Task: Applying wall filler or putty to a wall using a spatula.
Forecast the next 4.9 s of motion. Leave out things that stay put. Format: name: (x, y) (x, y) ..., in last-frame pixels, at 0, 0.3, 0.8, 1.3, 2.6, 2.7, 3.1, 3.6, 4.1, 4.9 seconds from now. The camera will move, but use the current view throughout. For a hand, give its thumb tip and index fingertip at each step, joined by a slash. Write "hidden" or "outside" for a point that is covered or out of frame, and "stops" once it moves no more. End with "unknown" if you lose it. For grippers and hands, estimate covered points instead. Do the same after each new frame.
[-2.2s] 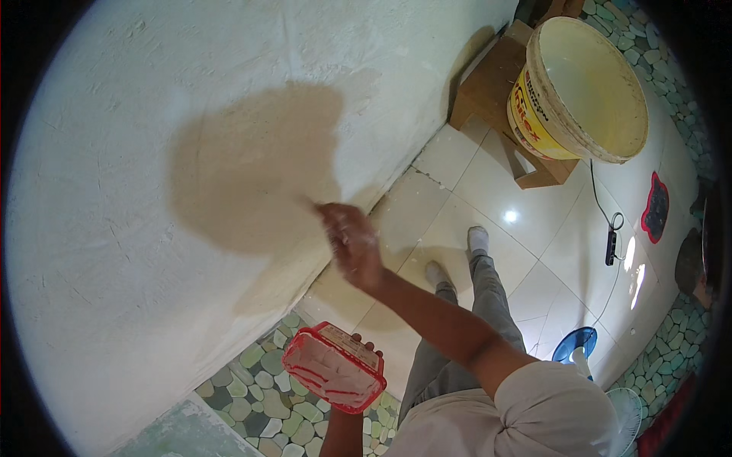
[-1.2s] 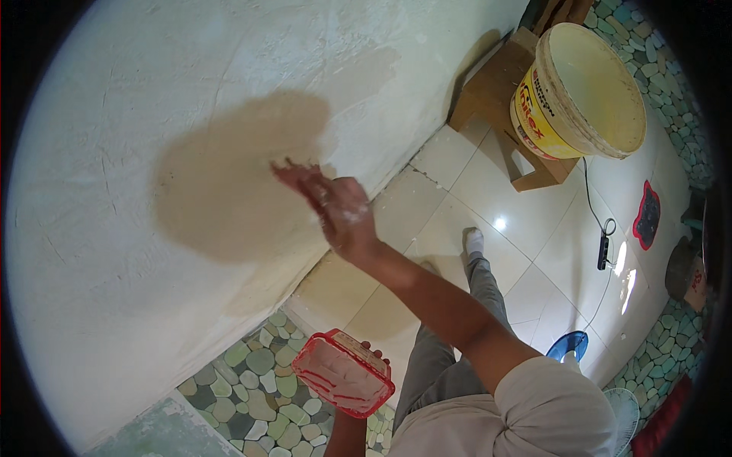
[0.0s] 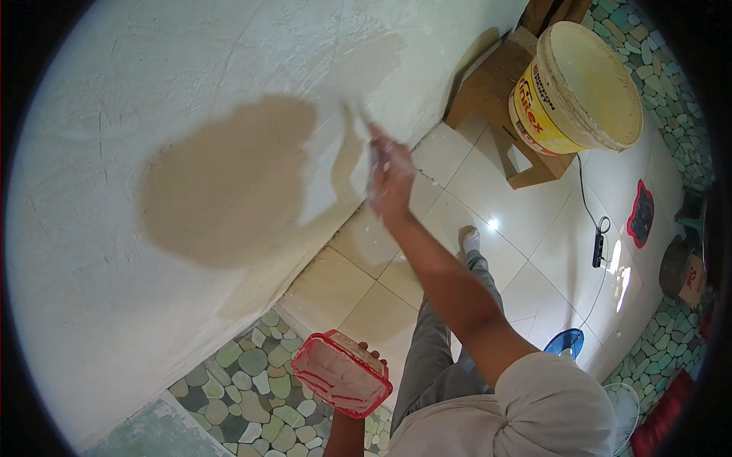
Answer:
red putty spatula: (367, 120) (362, 94) (287, 197) (392, 94) (317, 149) (326, 159) (365, 105) (316, 188) (327, 156) (312, 126)
right hand: (374, 147)/(369, 130) (362, 124)/(365, 108) (308, 216)/(296, 194) (391, 120)/(394, 105) (318, 175)/(321, 155) (333, 184)/(334, 164) (364, 136)/(370, 119) (329, 207)/(322, 189) (328, 178)/(333, 157) (319, 161)/(317, 133)

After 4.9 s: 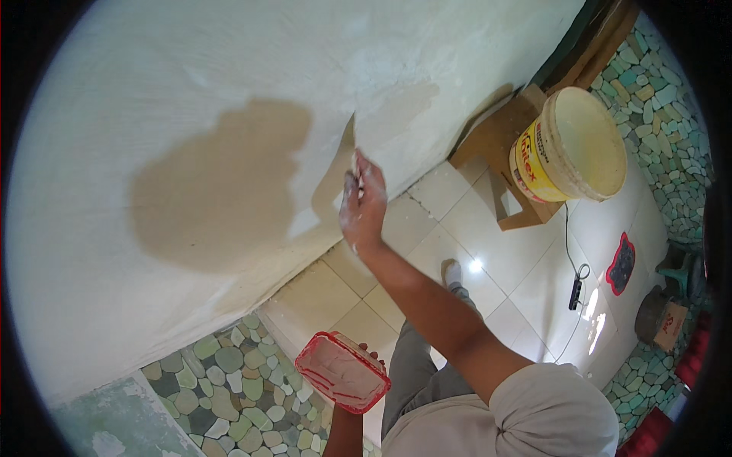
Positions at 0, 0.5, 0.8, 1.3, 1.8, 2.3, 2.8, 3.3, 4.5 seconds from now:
red plastic putty tub: (342, 371) (322, 378) (316, 378) (315, 362) (347, 432) (343, 439) outside (266, 414) (252, 431)
red putty spatula: (355, 146) (402, 125) (356, 146) (338, 345) outside outside outside outside outside
left hand: (321, 364)/(356, 344) (302, 370)/(337, 350) (290, 376)/(325, 355) (275, 370)/(296, 330) (323, 432)/(338, 403) (328, 435)/(339, 412) outside/(262, 448) (236, 409)/(254, 392) (213, 435)/(222, 408)
right hand: (354, 177)/(358, 153) (398, 137)/(403, 121) (356, 157)/(353, 146) (376, 363)/(358, 326) outside outside outside outside outside

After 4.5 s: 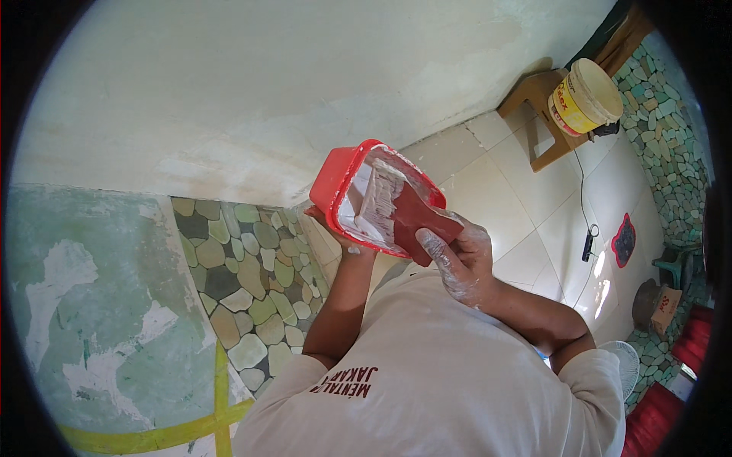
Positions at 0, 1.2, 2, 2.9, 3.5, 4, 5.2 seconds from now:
red plastic putty tub: (368, 197) (386, 213) (316, 252) (216, 302) (224, 298) (220, 303) (219, 302)
red putty spatula: (403, 209) (493, 163) (423, 143) (302, 128) (286, 146) (260, 120) (214, 140)
left hand: (302, 205)/(335, 168) (347, 203)/(377, 176) (298, 247)/(321, 229) (200, 291)/(220, 272) (203, 299)/(222, 279) (206, 297)/(226, 278) (204, 294)/(229, 279)
right hand: (425, 235)/(416, 217) (512, 185)/(503, 168) (436, 155)/(429, 143) (294, 133)/(302, 125) (274, 168)/(276, 155) (253, 134)/(261, 120) (211, 160)/(214, 142)

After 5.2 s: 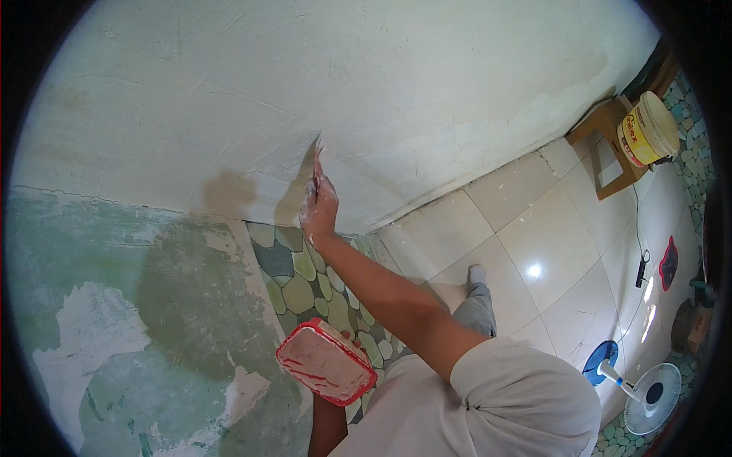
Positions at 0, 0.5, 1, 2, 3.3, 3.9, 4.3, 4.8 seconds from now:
red plastic putty tub: (326, 362) (324, 369) (318, 373) (316, 365) (312, 361) (325, 327) (356, 293) (336, 340)
red putty spatula: (318, 155) (390, 153) (298, 166) (356, 173) (368, 131) (313, 221) (385, 207) (385, 164)
left hand: (304, 353)/(338, 334) (301, 364)/(330, 340) (296, 366)/(325, 344) (294, 362)/(319, 337) (292, 358)/(315, 332) (296, 322)/(322, 299) (322, 305)/(347, 277) (310, 343)/(332, 315)
right hand: (313, 182)/(319, 158) (384, 169)/(391, 152) (298, 190)/(302, 169) (351, 194)/(356, 175) (360, 153)/(370, 136) (339, 218)/(329, 205) (415, 214)/(398, 196) (385, 173)/(388, 160)

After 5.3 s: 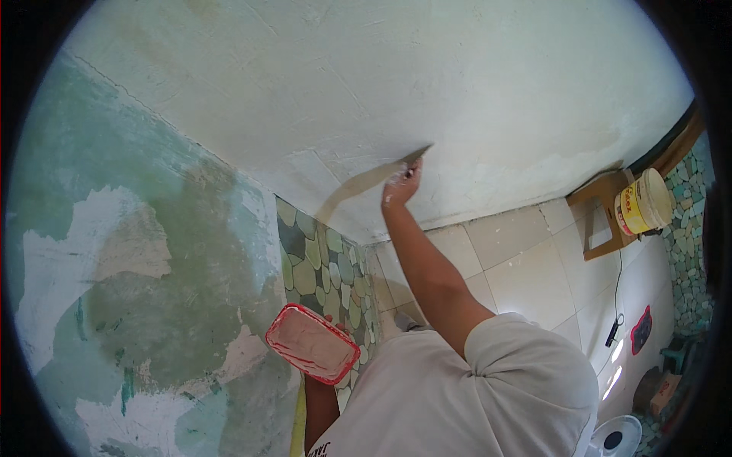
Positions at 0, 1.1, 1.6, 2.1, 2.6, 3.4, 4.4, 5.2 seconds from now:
red plastic putty tub: (312, 344) (320, 327) (368, 276) (416, 273) (430, 272) (441, 265) (420, 251) (368, 268)
red putty spatula: (414, 159) (439, 163) (434, 238) (453, 270) (470, 265) (492, 262) (472, 219) (452, 136)
left hand: (292, 339)/(325, 317) (291, 323)/(329, 303) (332, 285)/(351, 260) (363, 278)/(399, 245) (373, 273)/(408, 239) (385, 270)/(417, 234) (453, 260)/(448, 229) (351, 259)/(380, 250)
right hand: (403, 167)/(421, 157) (434, 173)/(446, 162) (460, 249)/(451, 223) (486, 289)/(471, 265) (497, 284)/(484, 263) (512, 279)/(502, 258) (487, 234)/(479, 216) (458, 141)/(458, 136)

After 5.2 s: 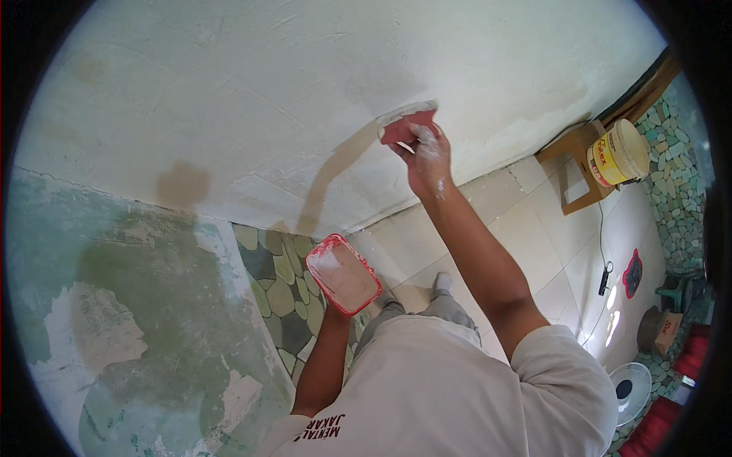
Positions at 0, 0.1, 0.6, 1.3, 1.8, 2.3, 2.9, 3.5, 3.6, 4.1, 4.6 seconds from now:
red plastic putty tub: (343, 274) (343, 276) (337, 280) (333, 284) (328, 292) (319, 295) (319, 290) (317, 294) (314, 297) (325, 293) (320, 288)
red putty spatula: (408, 123) (423, 136) (386, 124) (406, 149) (304, 177) (399, 130) (381, 156) (374, 121) (365, 131) (372, 121) (376, 169)
left hand: (324, 269)/(352, 254) (324, 272)/(352, 256) (317, 273)/(346, 258) (312, 279)/(341, 264) (319, 281)/(332, 265) (306, 287)/(333, 277) (302, 282)/(332, 270) (303, 284)/(331, 274) (301, 288)/(330, 280) (309, 285)/(344, 279) (309, 279)/(335, 270)
right hand: (415, 127)/(415, 121) (430, 145)/(430, 136) (375, 139)/(392, 122) (393, 161)/(404, 146) (310, 196)/(312, 171) (393, 134)/(399, 123) (375, 166)/(387, 147) (378, 120)/(380, 110) (381, 134)/(382, 124) (362, 123)/(363, 121) (378, 163)/(381, 153)

